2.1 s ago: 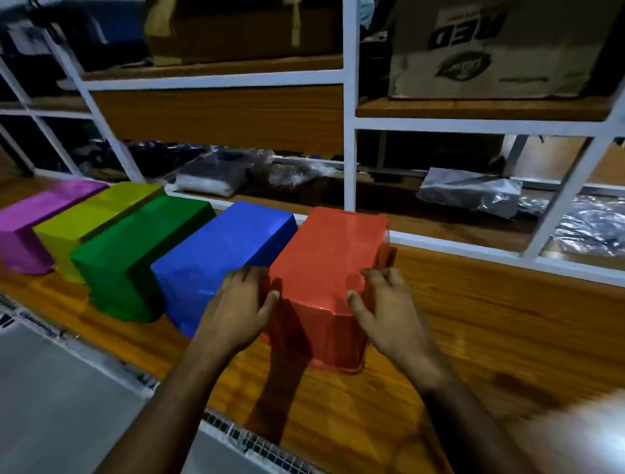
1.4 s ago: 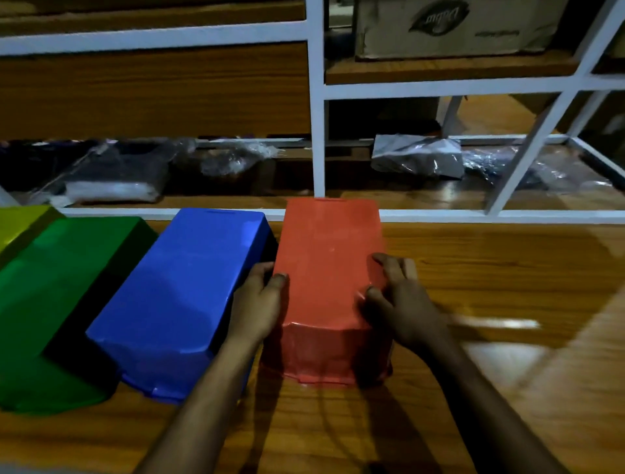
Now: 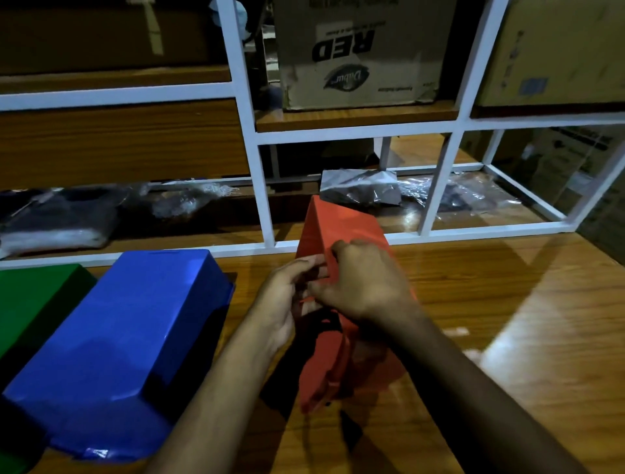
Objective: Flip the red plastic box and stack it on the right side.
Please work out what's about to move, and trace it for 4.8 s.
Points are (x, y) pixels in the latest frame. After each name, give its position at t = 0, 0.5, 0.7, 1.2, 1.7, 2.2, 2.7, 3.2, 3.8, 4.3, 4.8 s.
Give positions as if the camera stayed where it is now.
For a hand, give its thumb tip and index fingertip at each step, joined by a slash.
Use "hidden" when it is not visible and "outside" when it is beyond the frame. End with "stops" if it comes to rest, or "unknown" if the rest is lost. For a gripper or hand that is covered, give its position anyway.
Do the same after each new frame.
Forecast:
red plastic box: (347, 308) (354, 300) (338, 307) (334, 313) (340, 332) (525, 457) outside outside outside outside outside
left hand: (311, 264)/(330, 260) (277, 311)/(283, 308) (272, 299)/(278, 295) (273, 299)/(278, 291) (269, 305)/(280, 294) (424, 372)/(438, 356) outside outside outside outside outside
right hand: (311, 276)/(330, 259) (382, 263)/(381, 258) (392, 288)/(381, 280) (391, 295)/(383, 299) (412, 315)/(408, 303) outside outside outside outside outside outside

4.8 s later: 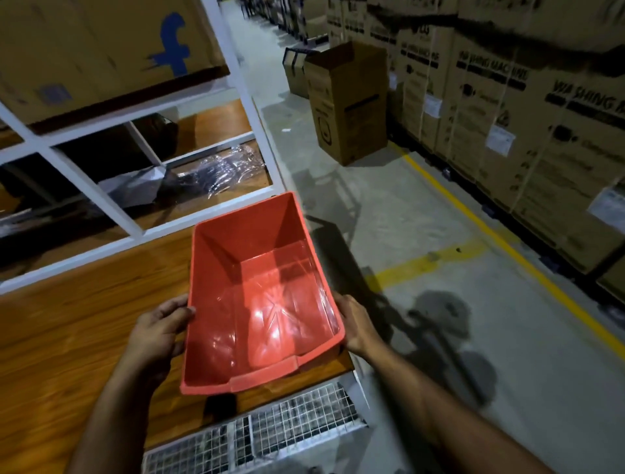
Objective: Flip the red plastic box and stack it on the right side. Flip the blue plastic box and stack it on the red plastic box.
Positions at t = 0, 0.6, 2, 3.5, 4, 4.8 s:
left hand: (192, 309)/(201, 293) (197, 308)/(207, 294) (197, 315)/(206, 296) (181, 325)/(178, 305) outside outside
right hand: (326, 305)/(320, 294) (334, 295)/(319, 294) (338, 320)/(331, 307) (296, 286)/(290, 268) (39, 399)/(52, 355) outside

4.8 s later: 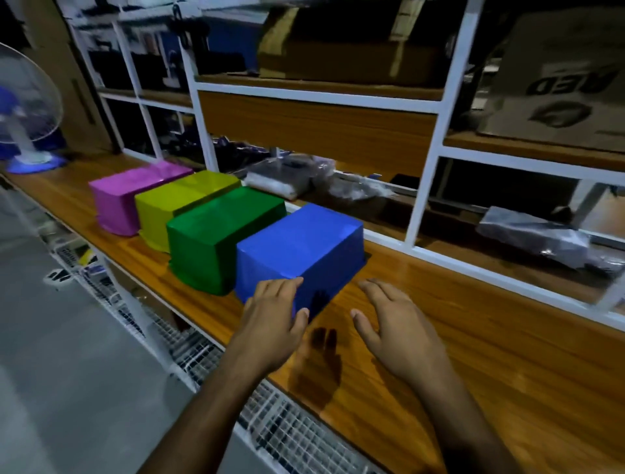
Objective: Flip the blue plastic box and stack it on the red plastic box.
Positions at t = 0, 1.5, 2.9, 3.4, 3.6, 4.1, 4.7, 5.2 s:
blue plastic box: (301, 254) (311, 253) (317, 270) (319, 279) (317, 278) (313, 279) (361, 335) outside
left hand: (306, 305)/(299, 273) (304, 214)/(311, 216) (299, 219)/(304, 218) (293, 220)/(297, 219) (281, 230)/(288, 228) (270, 240)/(281, 238) (321, 267)/(343, 263) outside
right hand: (352, 307)/(358, 274) (308, 219)/(314, 215) (352, 265)/(367, 261) (360, 300)/(369, 283) (361, 280)/(367, 269) (355, 275)/(349, 275) (404, 380)/(407, 358) unknown

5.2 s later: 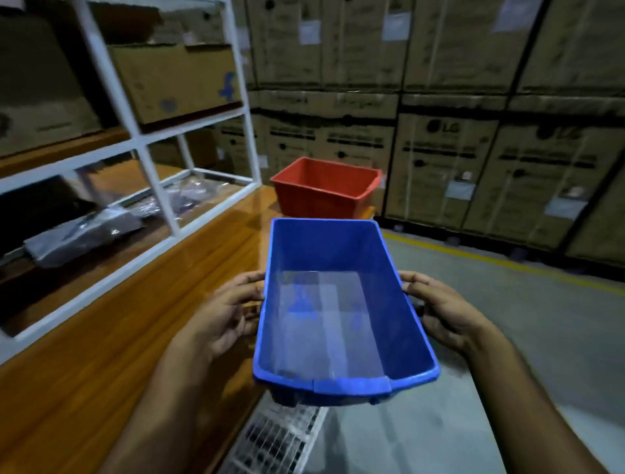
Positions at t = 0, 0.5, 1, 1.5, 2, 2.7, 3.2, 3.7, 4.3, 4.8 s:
blue plastic box: (337, 311) (404, 225) (366, 170) (318, 171) (310, 182) (304, 193) (306, 203) (306, 204) (302, 193) (302, 193)
left hand: (267, 294)/(278, 274) (357, 189)/(368, 178) (337, 135)/(337, 131) (331, 135)/(318, 132) (322, 149)/(322, 141) (320, 168)/(319, 161) (320, 179)/(319, 178) (322, 180)/(316, 179) (339, 183)/(327, 180) (257, 348)/(219, 346)
right hand: (399, 289)/(385, 277) (475, 193)/(457, 185) (412, 131)/(398, 126) (366, 123)/(354, 122) (353, 126)/(344, 128) (346, 145)/(337, 146) (346, 158)/(339, 160) (348, 158)/(340, 160) (350, 169)/(336, 167) (277, 284)/(248, 272)

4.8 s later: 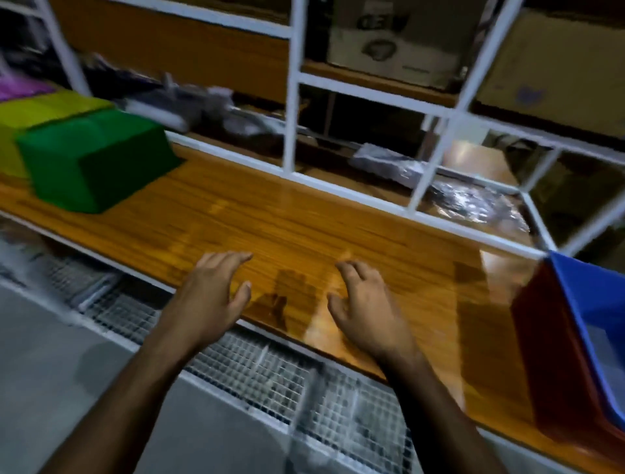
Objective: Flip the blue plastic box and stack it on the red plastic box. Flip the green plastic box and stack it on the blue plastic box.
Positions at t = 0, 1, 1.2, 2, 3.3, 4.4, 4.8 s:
green plastic box: (98, 156) (98, 156) (110, 162) (163, 179) (166, 166) (171, 177) (166, 178)
left hand: (251, 281)/(251, 251) (72, 135)/(71, 128) (78, 133)/(82, 130) (128, 155)/(141, 150) (129, 144)/(138, 132) (121, 143)/(129, 141) (113, 146)/(127, 143)
right hand: (330, 290)/(338, 258) (111, 150)/(124, 139) (107, 144)/(125, 137) (164, 158)/(182, 164) (163, 135)/(188, 130) (198, 169)/(203, 161) (194, 169)/(193, 169)

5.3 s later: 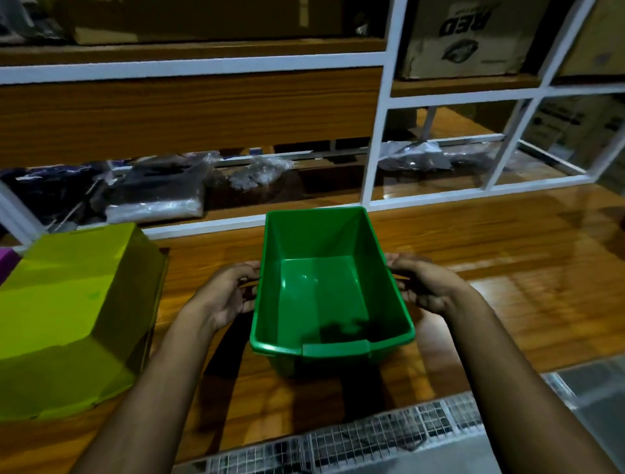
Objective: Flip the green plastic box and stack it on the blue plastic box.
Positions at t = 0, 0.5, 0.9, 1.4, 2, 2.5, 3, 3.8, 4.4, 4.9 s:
green plastic box: (327, 288) (516, 317) outside outside outside outside outside outside outside outside
left hand: (260, 278)/(274, 265) (441, 275)/(454, 263) outside outside outside outside outside outside outside outside
right hand: (384, 267)/(372, 260) (623, 333)/(597, 311) outside outside outside outside outside outside outside outside

